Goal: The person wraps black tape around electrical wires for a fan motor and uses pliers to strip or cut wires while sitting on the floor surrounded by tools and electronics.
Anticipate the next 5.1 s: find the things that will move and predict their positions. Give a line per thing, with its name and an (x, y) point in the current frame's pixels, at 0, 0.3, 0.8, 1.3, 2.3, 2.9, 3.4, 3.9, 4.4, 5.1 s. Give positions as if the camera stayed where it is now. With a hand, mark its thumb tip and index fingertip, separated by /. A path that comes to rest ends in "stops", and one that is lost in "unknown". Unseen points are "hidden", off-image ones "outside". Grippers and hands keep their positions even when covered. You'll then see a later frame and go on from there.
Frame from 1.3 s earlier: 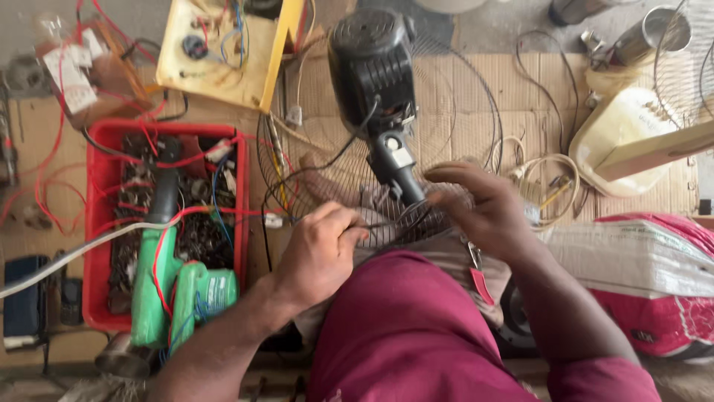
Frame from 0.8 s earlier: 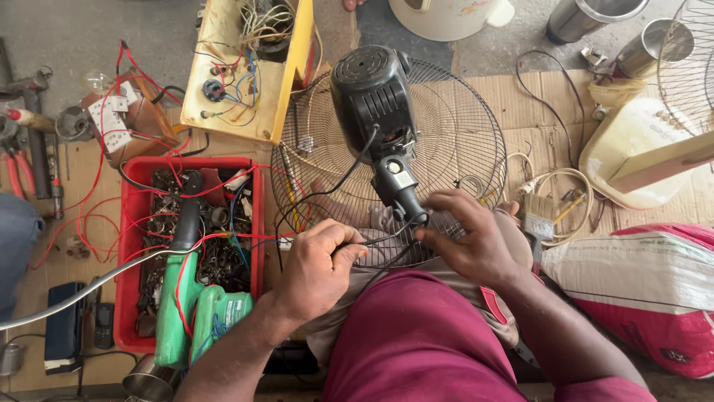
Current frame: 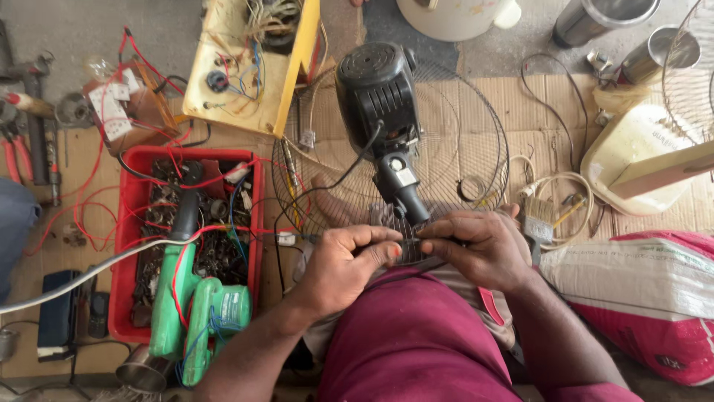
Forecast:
black electrical tape roll: (472, 188) (472, 188) (463, 191) (401, 264) (385, 254) (379, 253) (401, 230) (407, 266) (403, 268) (393, 266)
black fan power cable: (404, 240) (399, 258) (386, 257) (386, 241) (387, 241) (378, 236) (385, 242) (395, 264) (399, 254) (389, 251)
left hand: (395, 245)/(402, 238) (386, 261)/(388, 251) (375, 257)/(374, 253) (375, 244)/(381, 232) (377, 245)/(379, 235) (369, 232)/(370, 228) (384, 255)/(385, 249) (388, 251)/(386, 266) (395, 261)/(394, 251) (382, 254)/(385, 249)
right hand: (424, 247)/(422, 233) (427, 264)/(425, 252) (459, 201)/(466, 188) (423, 275)/(415, 264) (398, 265)/(387, 252) (398, 266)/(386, 254) (462, 223)/(426, 194) (403, 291)/(398, 236) (401, 283)/(395, 251) (399, 276)/(390, 257)

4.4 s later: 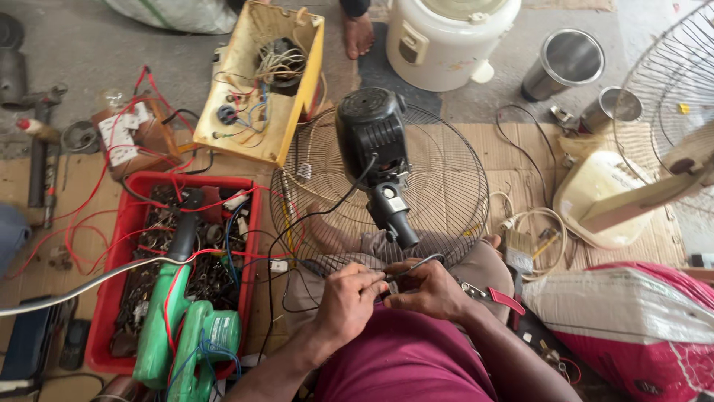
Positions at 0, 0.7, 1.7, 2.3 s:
left hand: (384, 282)/(383, 273) (373, 276)/(376, 272) (380, 272)/(377, 284) (373, 269)/(379, 261)
right hand: (390, 304)/(385, 273) (389, 298)/(380, 280) (388, 299)/(379, 257) (402, 291)/(395, 237)

